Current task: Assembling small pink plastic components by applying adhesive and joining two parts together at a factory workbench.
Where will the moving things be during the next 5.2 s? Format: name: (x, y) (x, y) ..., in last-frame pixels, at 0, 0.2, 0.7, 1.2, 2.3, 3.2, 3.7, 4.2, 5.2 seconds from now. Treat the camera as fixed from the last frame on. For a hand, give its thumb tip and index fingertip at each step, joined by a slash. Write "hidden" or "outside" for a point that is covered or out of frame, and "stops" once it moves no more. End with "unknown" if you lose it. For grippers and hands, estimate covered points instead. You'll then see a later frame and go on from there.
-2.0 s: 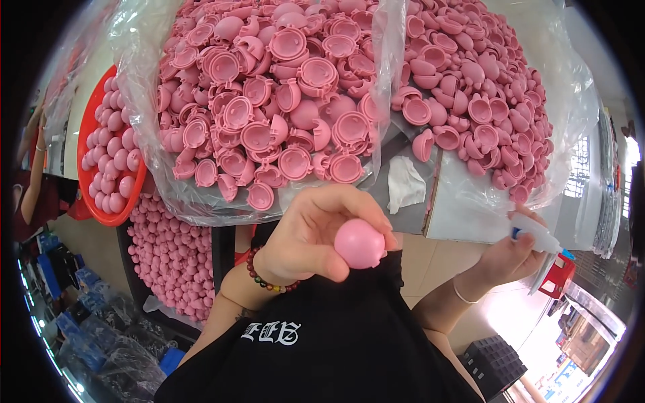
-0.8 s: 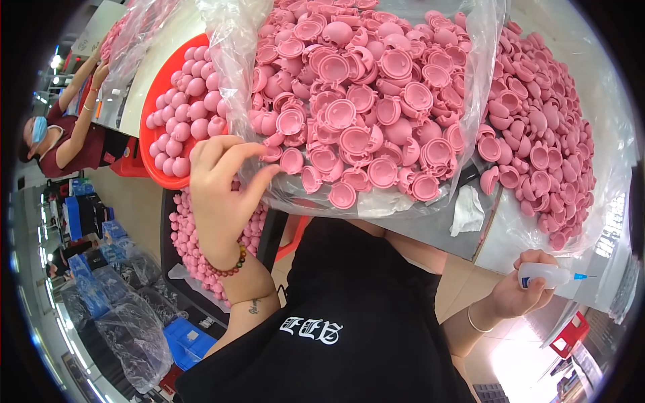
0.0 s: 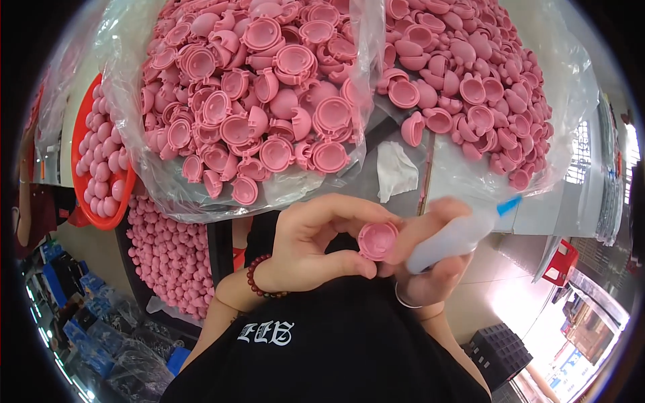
glue bottle with blue nozzle: (453, 240) (494, 239) (451, 300) (453, 287) (556, 211) stops
pink rimmed half shell: (378, 241) (377, 239) (380, 223) (379, 226) (364, 220) (364, 223) (361, 220) (368, 222) (401, 233)
pink domed half shell: hidden hidden hidden hidden hidden hidden (520, 179) (441, 194) (411, 238)
left hand: (376, 280)/(378, 218) (378, 273)/(380, 217) (374, 257)/(372, 193) (373, 263)/(373, 201) (353, 257)/(363, 190) (351, 254)/(352, 194) (348, 251)/(348, 192) (357, 254)/(361, 196) (394, 262)/(402, 211)
right hand: (442, 274)/(432, 204) (493, 284)/(507, 205) (440, 368)/(446, 260) (453, 352)/(454, 244) (551, 207)/(562, 213) (498, 178)/(513, 179) (522, 175)/(523, 181) (448, 223)/(454, 187) (400, 260)/(422, 219)

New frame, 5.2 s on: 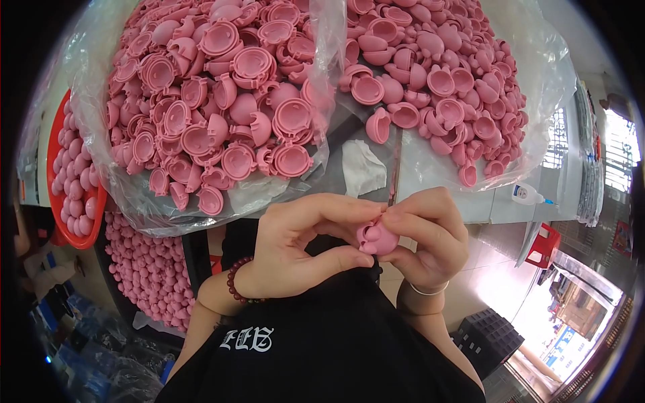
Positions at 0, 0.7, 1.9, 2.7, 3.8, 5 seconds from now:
glue bottle with blue nozzle: (527, 195) (527, 195) (464, 199) (462, 203) (425, 245) (433, 295)
pink rimmed half shell: (369, 235) (367, 221) (332, 251) hidden hidden hidden
pink domed half shell: (380, 239) (377, 223) (333, 254) hidden hidden hidden
left hand: (365, 265)/(369, 212) (373, 251)/(374, 197) (334, 302)/(349, 237) (109, 197)/(88, 180) (342, 263)/(350, 232) (339, 270)/(338, 199)
right hand: (371, 262)/(390, 219) (428, 242)/(439, 224) (463, 216)/(453, 173) (457, 214)/(452, 173) (416, 268)/(401, 220) (449, 366)/(437, 258)

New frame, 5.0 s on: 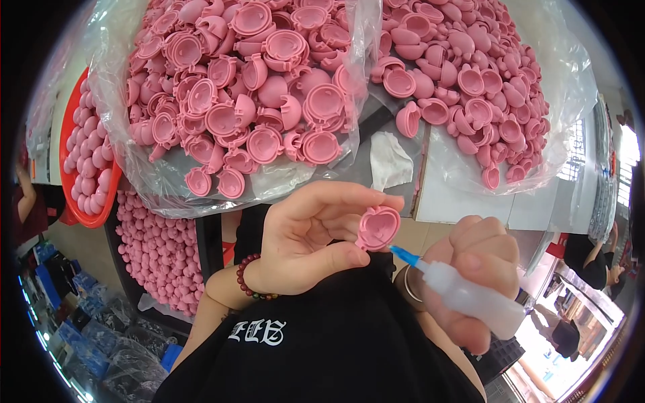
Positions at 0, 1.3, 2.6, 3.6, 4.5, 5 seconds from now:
glue bottle with blue nozzle: (470, 297) (459, 298) (547, 206) (547, 206) (547, 206) (554, 225)
pink rimmed half shell: (378, 229) (370, 218) (389, 229) (395, 233) (394, 206) (352, 209)
pink domed half shell: (490, 177) (490, 177) (484, 197) (406, 237) (400, 207) (353, 213)
left hand: (368, 265)/(373, 190) (362, 261)/(361, 189) (371, 264)/(383, 195) (390, 269)/(396, 211) (402, 228)/(403, 179) (312, 265)/(364, 178)
right hand: (470, 372)/(473, 259) (459, 356)/(455, 258) (481, 205)/(500, 183) (391, 253)/(420, 218) (543, 226)/(555, 234) (550, 226)/(553, 216)

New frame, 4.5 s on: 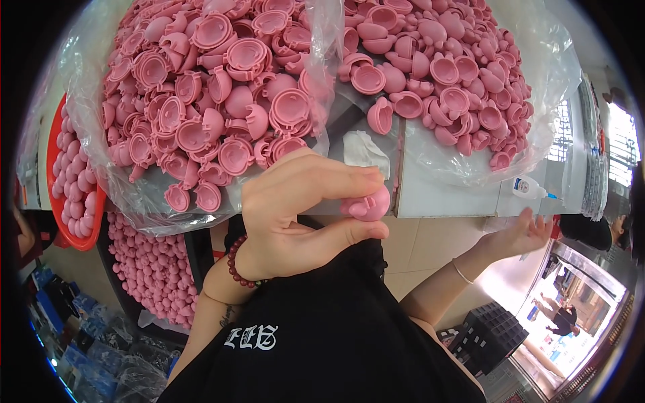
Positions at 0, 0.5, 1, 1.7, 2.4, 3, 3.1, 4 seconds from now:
glue bottle with blue nozzle: (529, 188) (540, 208) (444, 180) (429, 196) (431, 201) (402, 259) (411, 244) (432, 289)
pink rimmed half shell: (363, 205) (314, 211) (293, 259) hidden hidden hidden hidden hidden
pink domed half shell: (372, 205) (319, 215) (296, 262) hidden hidden hidden hidden hidden
pink rimmed half shell: (136, 173) (136, 173) (136, 173) (136, 173) (108, 183) (349, 238) (349, 234) hidden
left hand: (374, 225)/(368, 176) (275, 268)/(328, 180) (297, 314)/(303, 239) (82, 167)/(79, 143) (125, 184)/(113, 186) (351, 280)/(348, 197) (346, 273)/(351, 197) unknown
right hand: (531, 210)/(545, 217) (538, 210)/(540, 199) (461, 198)/(451, 143) (447, 203)/(438, 150) (453, 216)/(441, 158) (405, 281)/(406, 215) (423, 266)/(421, 192) (450, 358)/(429, 243)

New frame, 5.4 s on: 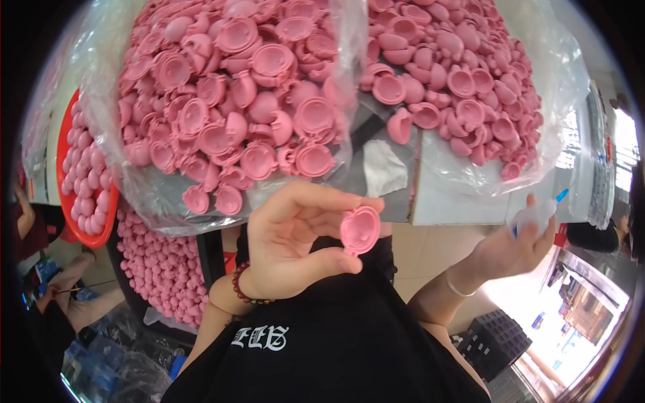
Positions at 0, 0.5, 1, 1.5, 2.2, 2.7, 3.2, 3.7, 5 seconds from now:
glue bottle with blue nozzle: (534, 218) (534, 198) (534, 198) (534, 198) (534, 198) (534, 198) (534, 198) (534, 198) (521, 214)
pink rimmed half shell: (360, 230) (358, 240) (363, 244) (382, 247) (381, 234) (371, 244) (383, 251) (381, 263) hidden
pink domed half shell: hidden hidden (442, 198) (441, 243) (383, 243) (379, 246) (386, 254) (384, 266) hidden
pink rimmed half shell: (229, 199) (229, 199) (229, 199) (229, 199) (229, 199) (229, 199) (229, 199) (229, 199) (151, 216)
left hand: (357, 268)/(348, 205) (357, 279)/(347, 215) (359, 284)/(351, 219) (381, 290)/(378, 222) (377, 274)/(386, 212) (372, 275)/(372, 229) (365, 265)/(397, 231) (366, 252)/(407, 245) (178, 203)/(164, 193)
right hand: (539, 225)/(546, 208) (495, 183)/(520, 178) (441, 216)/(455, 186) (425, 238)/(449, 213) (384, 245)/(401, 238) (352, 281)/(382, 209) (361, 279)/(432, 221) (362, 296)/(376, 240) (523, 219)/(521, 187)

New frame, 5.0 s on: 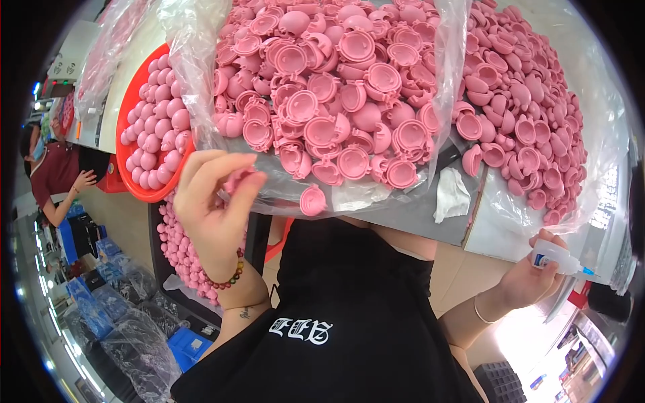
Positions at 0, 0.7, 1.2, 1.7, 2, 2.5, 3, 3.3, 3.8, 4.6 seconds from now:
glue bottle with blue nozzle: (555, 259) (522, 304) (500, 311) (506, 311) (512, 307) (546, 292) (570, 244) stops
pink rimmed half shell: (238, 181) (441, 256) (442, 256) (440, 259) (439, 259) (434, 250) (426, 248) (429, 259) (431, 251) (434, 251)
pink domed half shell: hidden (539, 200) (539, 200) (539, 200) (539, 200) (539, 200) (539, 200) (533, 200) (526, 205) (495, 230)
left hand: (264, 178)/(256, 165) (428, 282)/(449, 223) (423, 283)/(445, 229) (423, 292)/(440, 234) (421, 293)/(436, 233) (422, 294)/(432, 227) (414, 279)/(427, 228) (413, 294)/(419, 232) (414, 282)/(427, 229) (418, 292)/(421, 229)
right hand: (556, 265)/(559, 236) (521, 356)/(530, 283) (479, 378)/(494, 286) (496, 371)/(509, 279) (502, 362)/(515, 275) (552, 322)/(565, 269) (570, 250)/(586, 264) (514, 201)/(530, 194) (524, 211)/(528, 211) (492, 245)/(505, 228)

